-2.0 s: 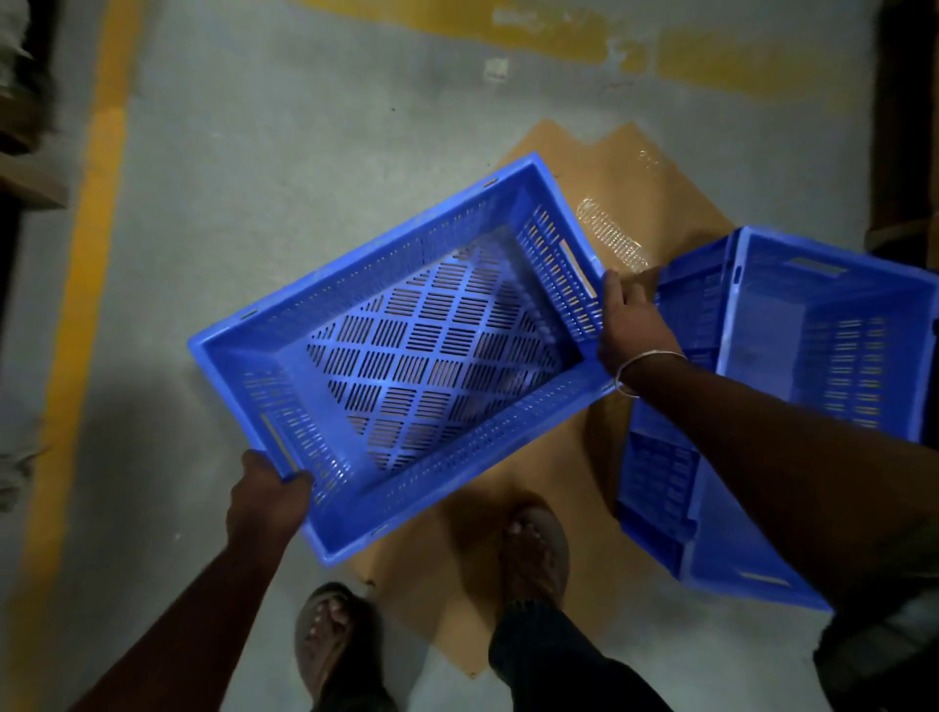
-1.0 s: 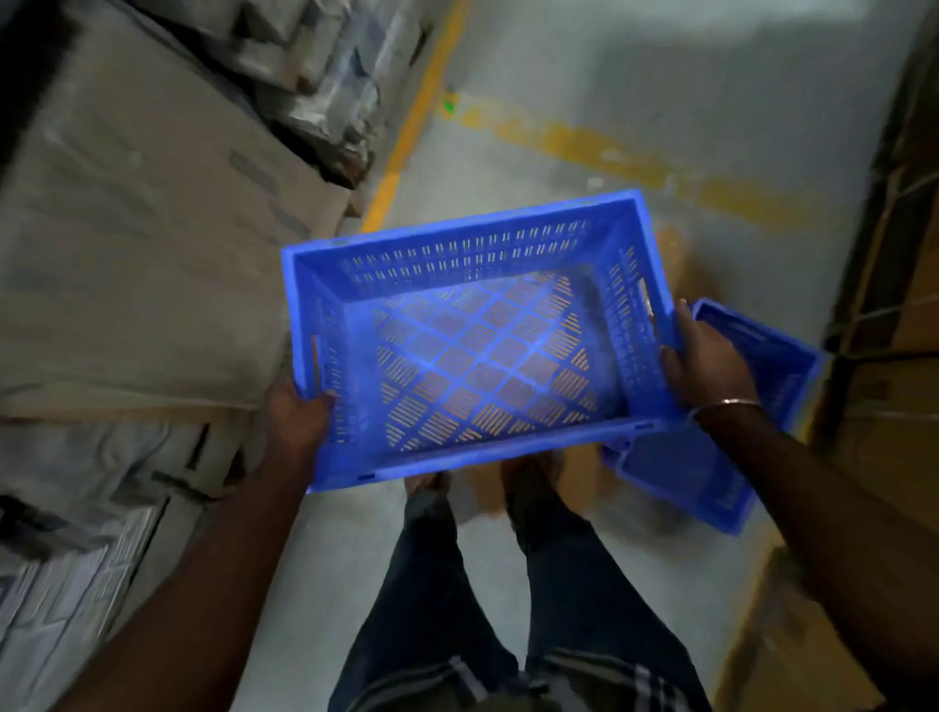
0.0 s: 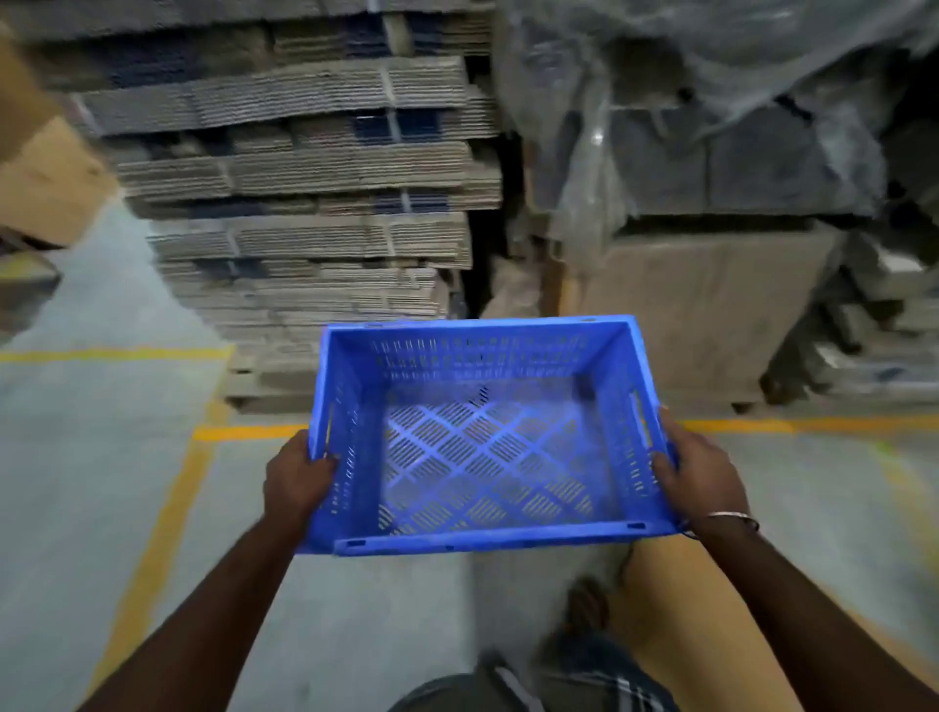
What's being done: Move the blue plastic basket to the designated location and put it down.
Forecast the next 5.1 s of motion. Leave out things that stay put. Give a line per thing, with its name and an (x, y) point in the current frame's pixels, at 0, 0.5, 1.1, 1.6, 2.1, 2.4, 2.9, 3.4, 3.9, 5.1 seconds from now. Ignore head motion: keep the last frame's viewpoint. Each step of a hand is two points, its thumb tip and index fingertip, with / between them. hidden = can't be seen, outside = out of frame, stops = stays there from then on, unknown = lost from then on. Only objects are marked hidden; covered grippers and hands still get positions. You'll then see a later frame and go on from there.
blue plastic basket: (487, 437) (272, 411) (54, 429) outside outside outside outside outside outside (87, 21)
left hand: (335, 459)/(326, 448) (114, 517)/(100, 525) outside outside outside outside outside outside outside outside/(101, 6)
right hand: (655, 459)/(662, 409) (412, 340)/(402, 307) (187, 332)/(170, 309) (17, 293)/(11, 268) outside outside outside outside outside (70, 41)/(80, 43)

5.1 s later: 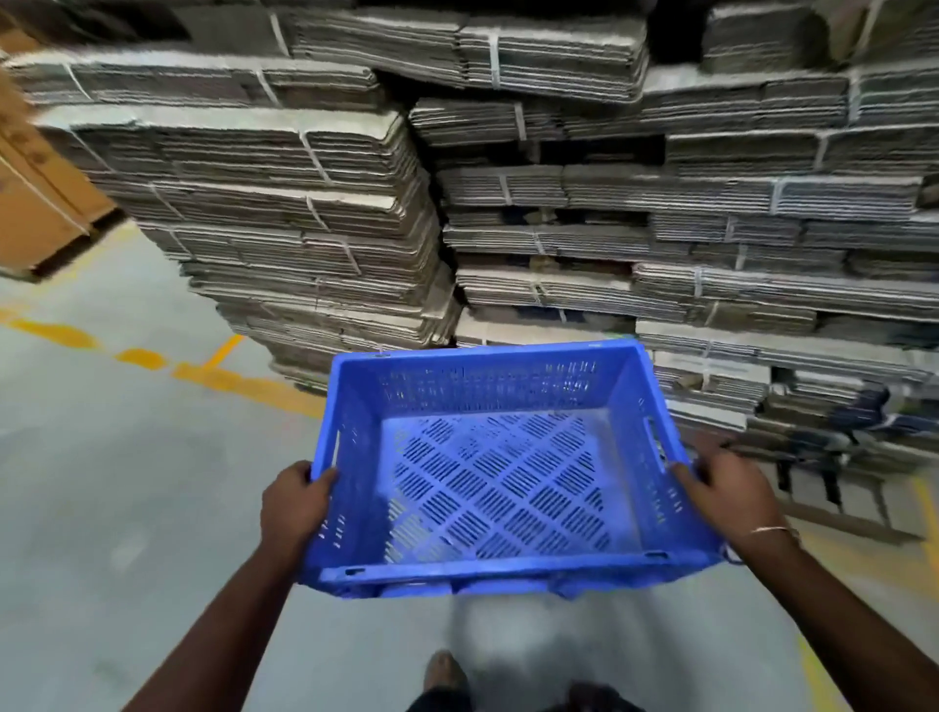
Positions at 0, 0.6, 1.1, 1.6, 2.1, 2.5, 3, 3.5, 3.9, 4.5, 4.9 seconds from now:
blue plastic basket: (502, 470) (491, 400) (492, 373) (486, 389) (494, 393) (509, 380) (529, 381) (526, 397) (531, 413) (524, 406) (520, 408)
left hand: (333, 469)/(328, 488) (371, 382)/(364, 397) (392, 378)/(388, 380) (375, 416)/(395, 395) (375, 431)/(387, 409) (383, 415)/(409, 403) (405, 413)/(411, 396) (400, 428)/(411, 410) (417, 433)/(415, 411) (407, 443)/(404, 410) (399, 444)/(393, 399)
right hand: (675, 465)/(678, 443) (643, 474)/(664, 457) (611, 466)/(637, 436) (584, 492)/(604, 480) (605, 502)/(616, 482) (598, 461)/(615, 445) (625, 465)/(640, 443) (618, 491)/(631, 480) (617, 516)/(638, 506) (625, 531)/(641, 505) (631, 532)/(649, 512)

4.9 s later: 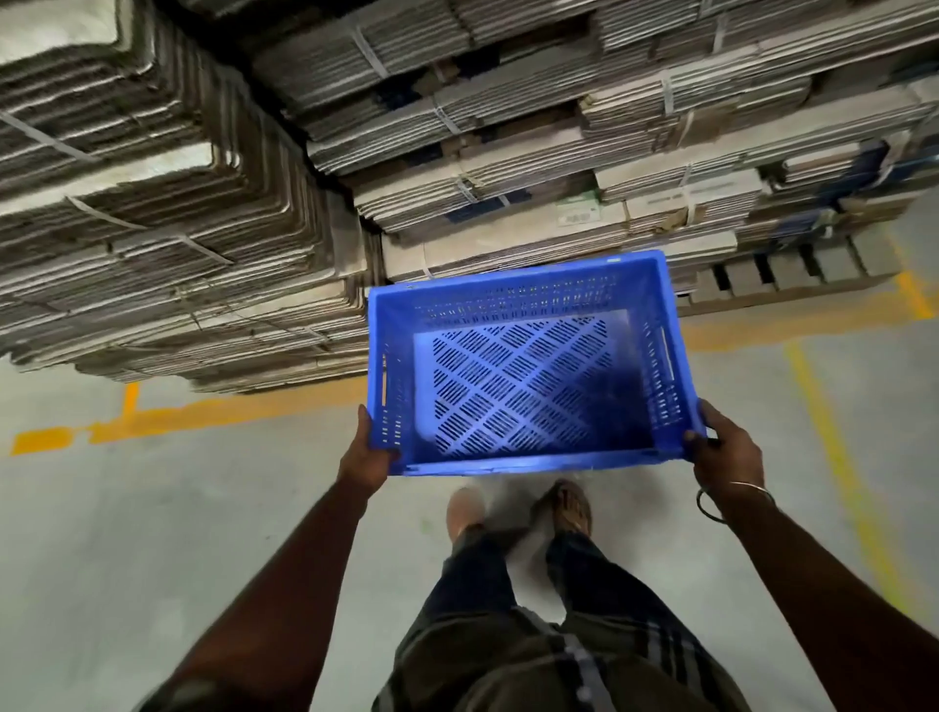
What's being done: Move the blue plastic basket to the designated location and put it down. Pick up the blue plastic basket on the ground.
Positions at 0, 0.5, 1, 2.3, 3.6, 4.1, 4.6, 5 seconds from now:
blue plastic basket: (528, 370) (521, 370) (529, 372) (331, 476) hidden hidden hidden hidden
left hand: (396, 455)/(360, 405) (403, 460)/(362, 413) (414, 459)/(365, 410) outside outside outside outside outside
right hand: (692, 440)/(700, 408) (671, 440)/(693, 393) (669, 439)/(695, 392) (164, 630)/(157, 584) outside outside outside outside

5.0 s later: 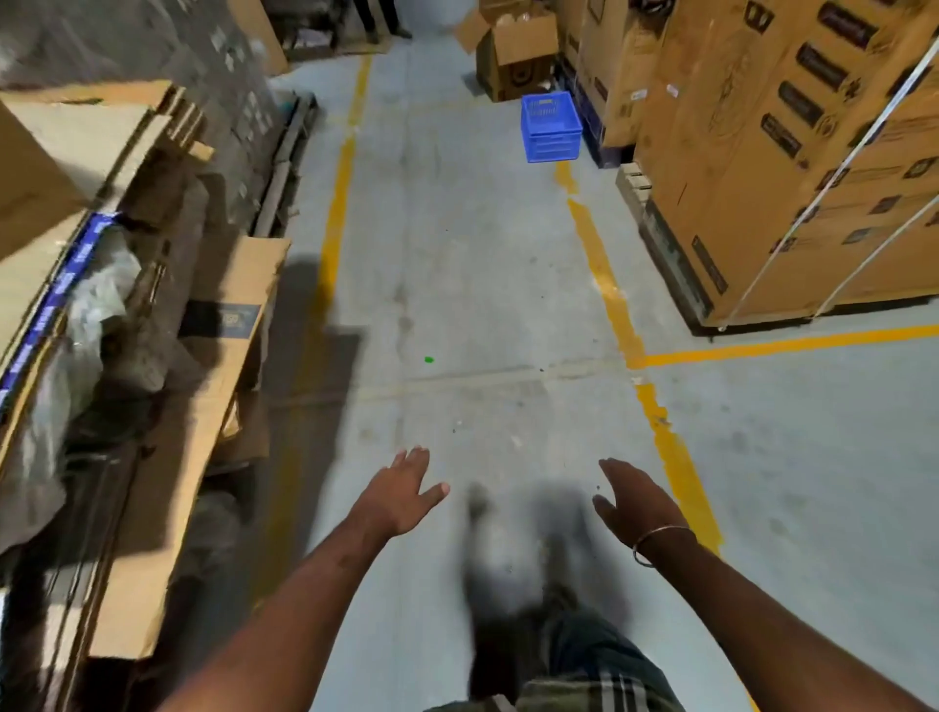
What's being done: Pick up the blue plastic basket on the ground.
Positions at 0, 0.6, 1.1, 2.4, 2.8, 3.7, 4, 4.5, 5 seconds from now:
left hand: (444, 481)/(424, 447) (485, 238)/(467, 231) (481, 132)/(469, 134) (480, 24)/(479, 28) (501, 22)/(502, 32) (514, 84)/(518, 90) (517, 102)/(520, 108) (522, 102)/(522, 104) (525, 107)/(526, 106)
right hand: (598, 498)/(607, 462) (587, 254)/(597, 241) (560, 138)/(569, 134) (523, 37)/(535, 41) (528, 44)/(539, 52) (530, 105)/(539, 113) (538, 127)/(554, 123) (539, 136)/(557, 129) (542, 139)/(559, 134)

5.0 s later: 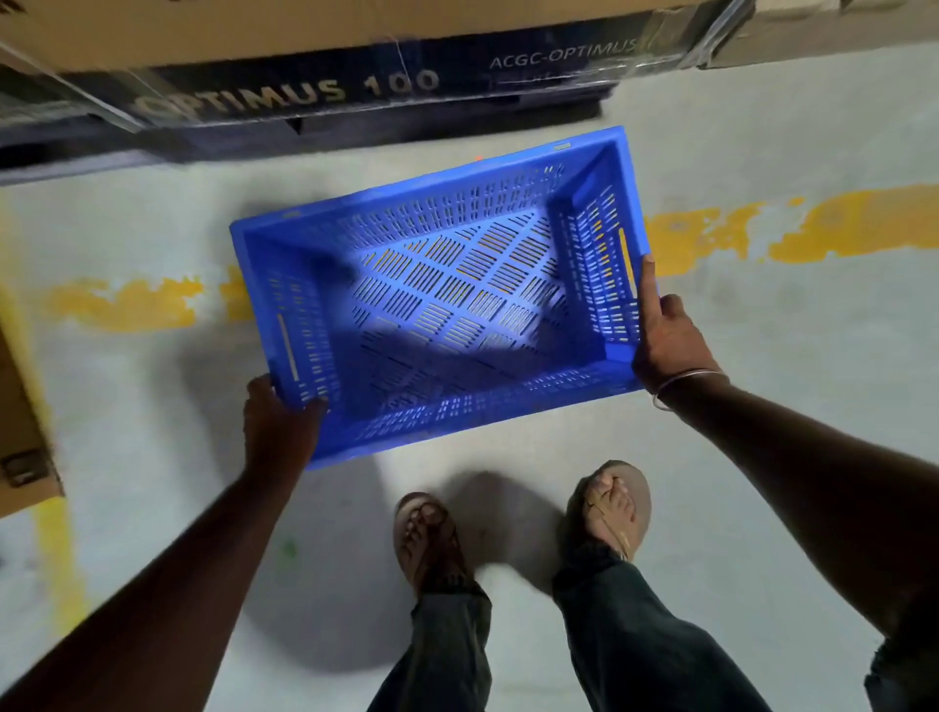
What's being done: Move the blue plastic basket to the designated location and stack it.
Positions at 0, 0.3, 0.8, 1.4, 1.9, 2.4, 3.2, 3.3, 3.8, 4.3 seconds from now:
blue plastic basket: (448, 298) (464, 332) (662, 400) hidden hidden hidden hidden hidden hidden hidden
left hand: (330, 403)/(284, 387) (292, 428)/(271, 418) outside/(67, 687) unknown
right hand: (650, 339)/(654, 258) (695, 336)/(696, 256) outside unknown

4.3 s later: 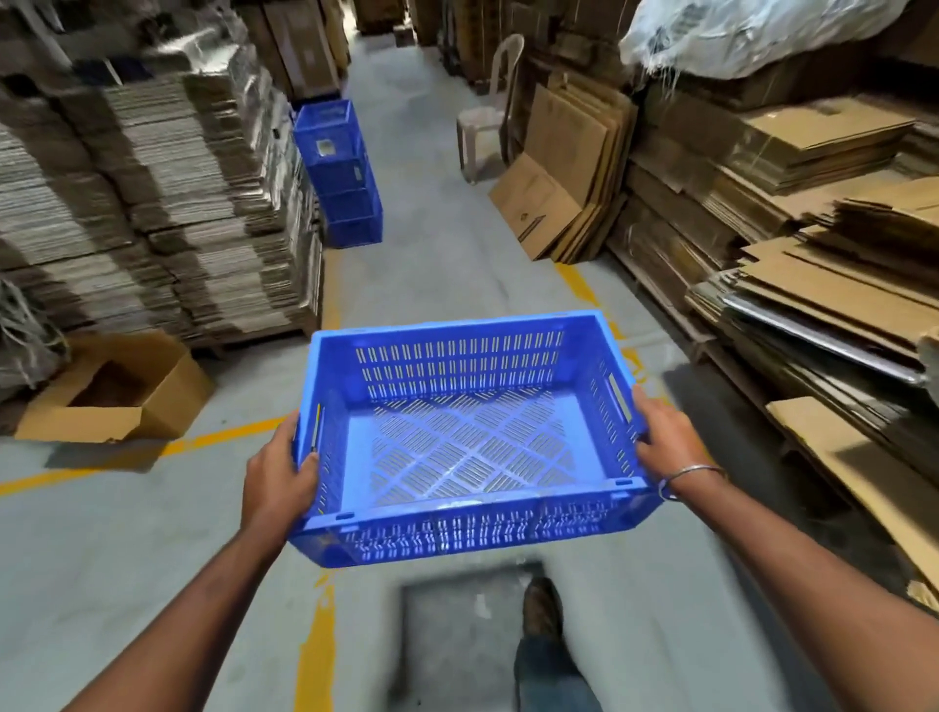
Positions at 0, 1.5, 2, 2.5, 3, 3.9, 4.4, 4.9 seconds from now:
blue plastic basket: (469, 439) (467, 130) (432, 101) (398, 76) (351, 56) (315, 72) stops
left hand: (312, 458)/(301, 417) (406, 136)/(397, 121) (382, 112)/(375, 102) (356, 83)/(347, 72) (316, 66)/(306, 57) (307, 80)/(295, 74) (319, 80)/(308, 81) (323, 90)/(308, 84)
right hand: (647, 448)/(632, 396) (538, 130)/(533, 121) (490, 93)/(484, 84) (449, 72)/(443, 63) (392, 45)/(384, 39) (330, 64)/(318, 61) (331, 70)/(318, 67) (334, 65)/(322, 57)

